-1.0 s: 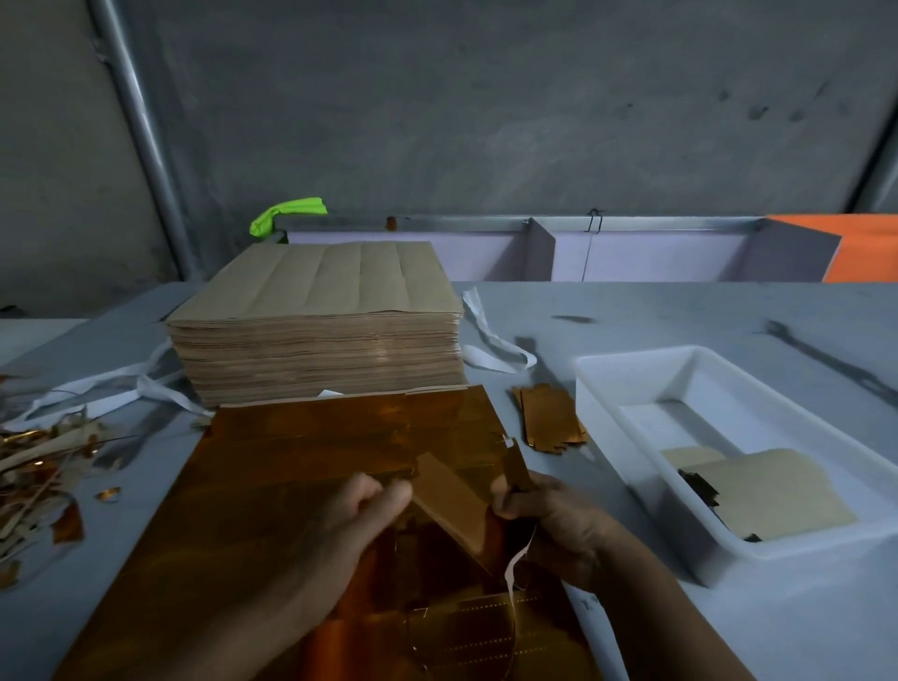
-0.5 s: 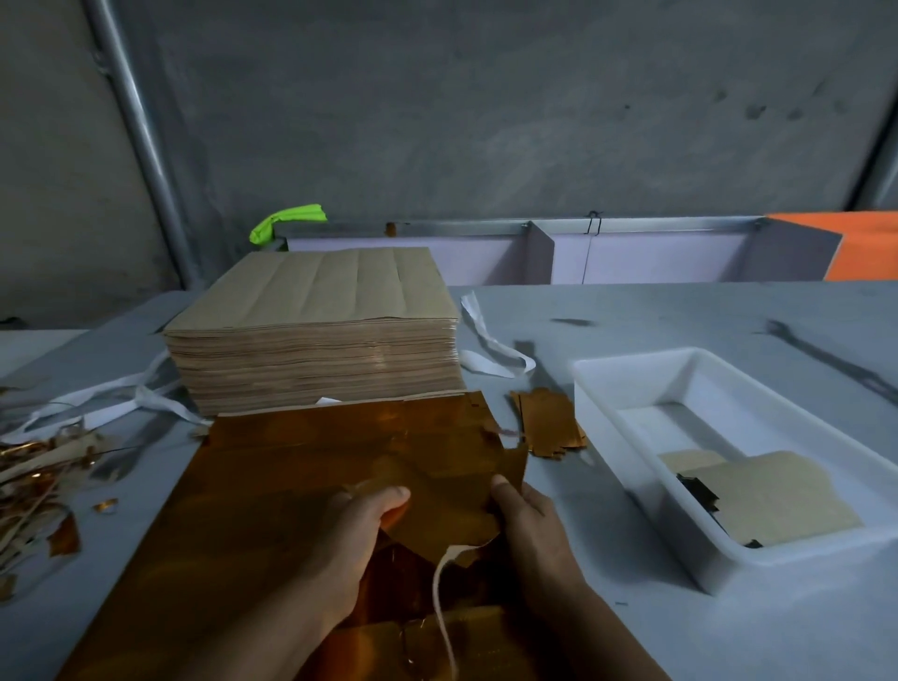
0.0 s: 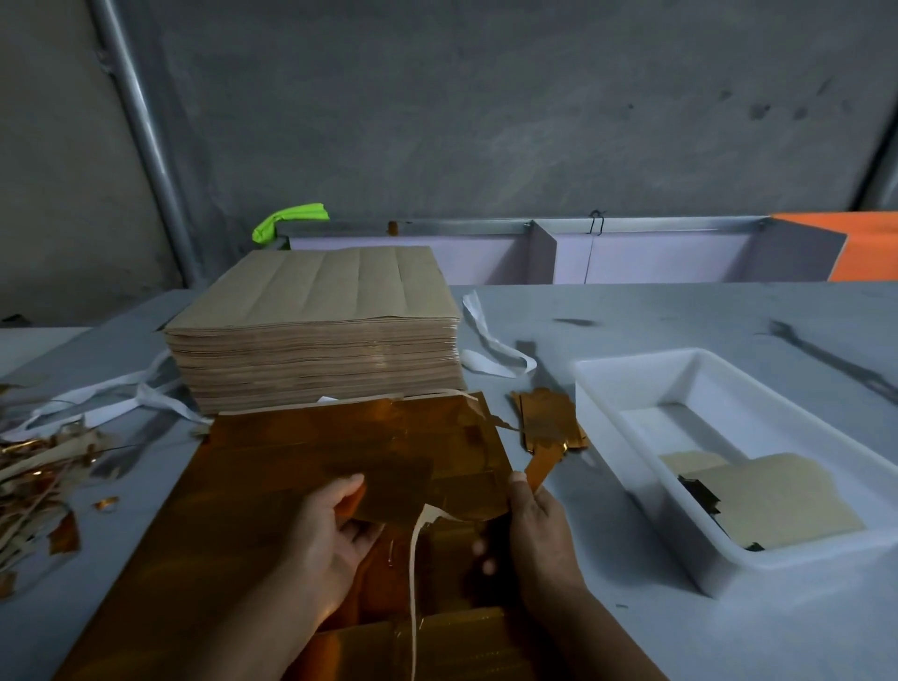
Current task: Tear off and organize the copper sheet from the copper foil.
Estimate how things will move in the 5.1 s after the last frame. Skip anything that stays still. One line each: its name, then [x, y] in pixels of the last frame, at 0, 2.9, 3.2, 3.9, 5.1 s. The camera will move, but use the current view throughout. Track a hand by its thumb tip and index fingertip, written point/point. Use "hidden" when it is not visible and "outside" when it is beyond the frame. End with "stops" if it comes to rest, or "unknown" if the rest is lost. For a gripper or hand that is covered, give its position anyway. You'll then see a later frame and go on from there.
small copper foil piece: [400, 491] hidden [544, 420] stops
copper foil scrap strip: [432, 517] hidden [425, 561] [482, 541] [424, 454]

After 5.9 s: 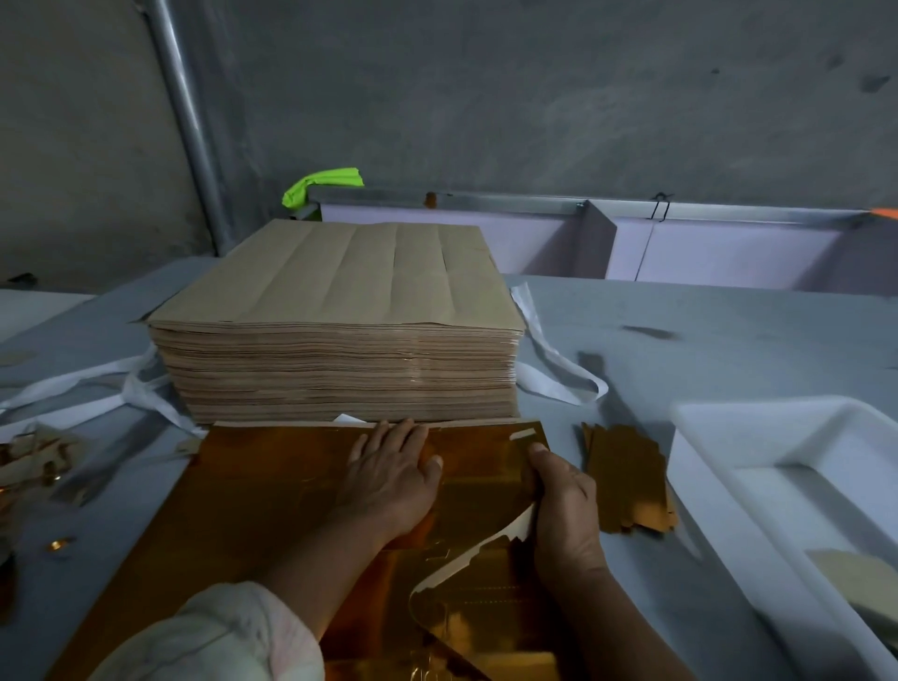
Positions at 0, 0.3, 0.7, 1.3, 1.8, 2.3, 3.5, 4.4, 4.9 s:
copper foil scrap strip: [494, 539] [492, 534] [480, 545] [458, 561] [508, 522] [510, 502] [602, 638] [514, 643] [468, 579]
left hand: [437, 448]/[423, 412] [436, 450]/[424, 414] [436, 427]/[422, 399] [491, 488]/[506, 518] [521, 486]/[550, 511] [517, 491]/[541, 524] outside [525, 620]/[540, 628] [499, 596]/[515, 611]
right hand: [533, 441]/[503, 472] [546, 436]/[516, 470] [547, 419]/[515, 460] [522, 462]/[498, 485] [499, 532]/[482, 558] [517, 552]/[492, 593] [620, 468]/[564, 473] [570, 481]/[537, 532] [476, 565]/[455, 591]

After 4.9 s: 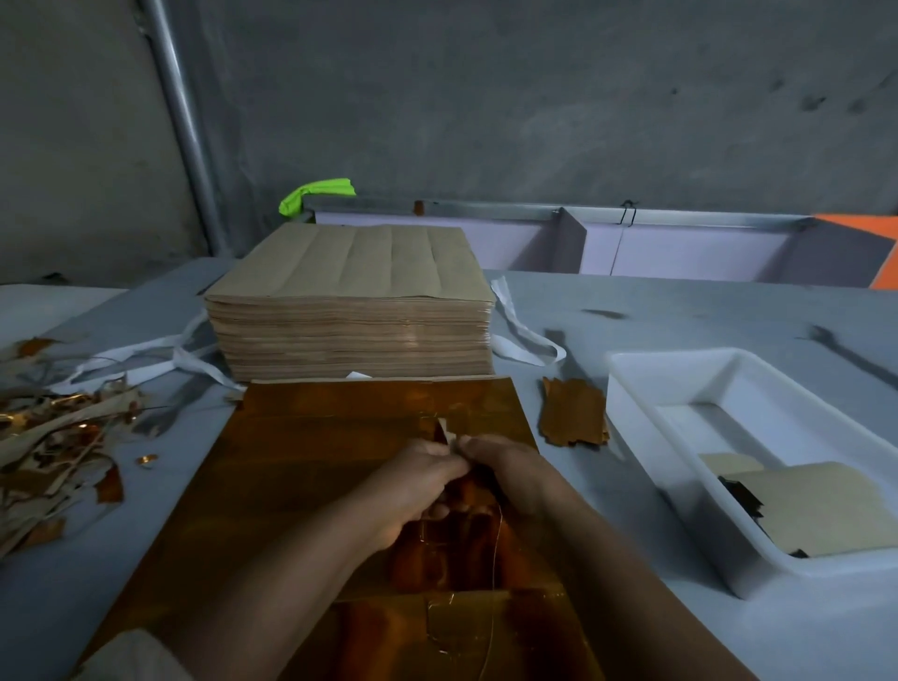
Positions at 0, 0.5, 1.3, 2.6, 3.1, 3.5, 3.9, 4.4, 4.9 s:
copper foil scrap strip: [453, 449] [500, 491] [497, 498] [487, 419] [427, 445] [307, 438] [181, 463] [159, 450] [159, 450]
left hand: [473, 457]/[484, 468] [515, 527]/[516, 549] [492, 521]/[503, 553] [497, 413]/[496, 421] [428, 406]/[417, 388] [309, 406]/[303, 384] [180, 423]/[183, 421] [260, 420]/[244, 374] [379, 443]/[357, 409]
right hand: [459, 439]/[445, 460] [503, 434]/[489, 446] [513, 431]/[500, 445] [496, 425]/[478, 445] [492, 429]/[489, 466] [489, 436]/[491, 469] [483, 437]/[478, 462] [483, 441]/[486, 465] [481, 439]/[487, 465]

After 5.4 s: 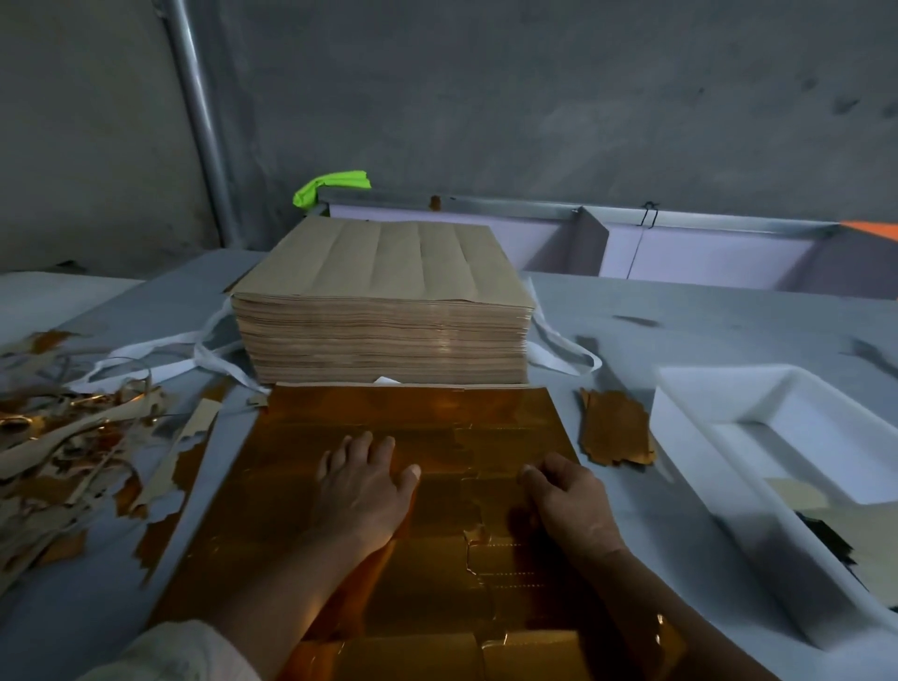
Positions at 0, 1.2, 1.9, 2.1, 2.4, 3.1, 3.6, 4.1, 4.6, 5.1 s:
small copper foil piece: hidden hidden hidden hidden hidden [412, 401] [410, 400] [415, 399] [422, 398] [437, 420]
left hand: [416, 460]/[390, 427] [410, 429]/[366, 380] stops
right hand: [523, 465]/[522, 487] [433, 406]/[461, 412] [440, 397]/[450, 385] [446, 392]/[462, 382] [429, 399]/[455, 397] [444, 392]/[453, 377] [443, 389]/[456, 376] [454, 388]/[460, 377] [464, 386]/[471, 374] [469, 391]/[480, 381]

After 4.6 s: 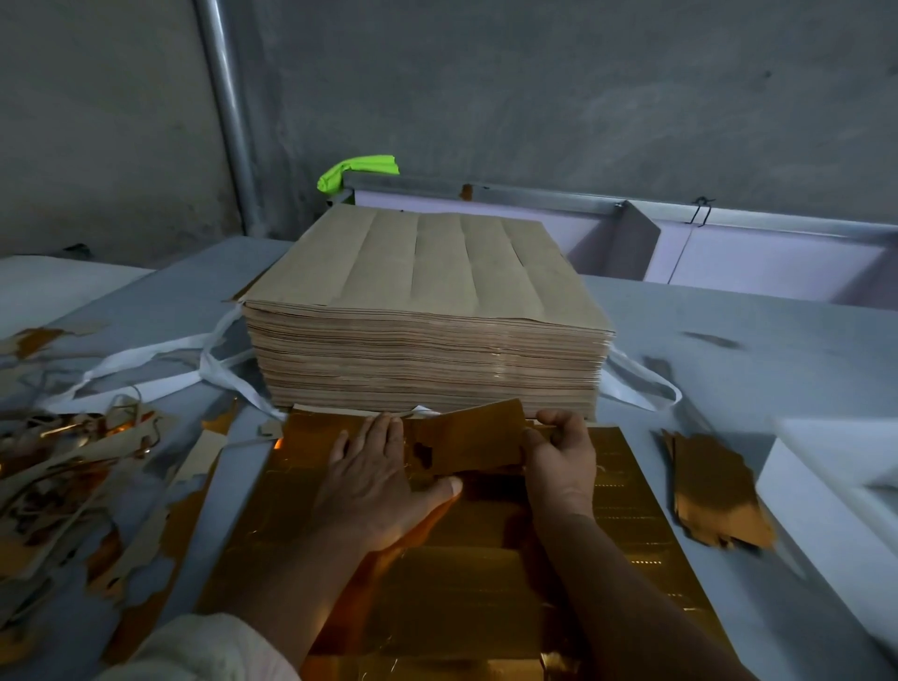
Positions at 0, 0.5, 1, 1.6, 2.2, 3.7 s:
small copper foil piece: [470, 438] [490, 470] [480, 503] [475, 497] [493, 439] [579, 469]
left hand: [460, 482]/[395, 408] [461, 486]/[397, 409] [434, 464]/[398, 393] [443, 476]/[448, 490] [452, 440]/[455, 434] [532, 429]/[563, 427]
right hand: [523, 425]/[534, 413] [532, 436]/[546, 423] [538, 461]/[534, 446] [548, 450]/[539, 452] [553, 455]/[545, 459] [681, 474]/[654, 475]

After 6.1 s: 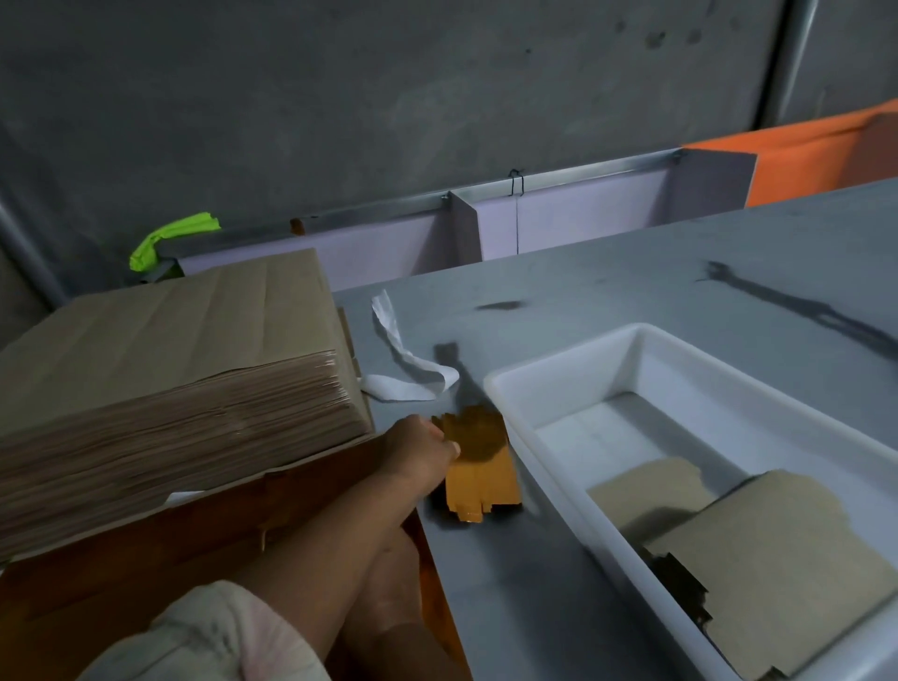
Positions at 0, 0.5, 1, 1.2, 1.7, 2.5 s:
large copper foil sheet: [210, 562] [210, 562] [210, 562] [210, 562] [210, 562] outside

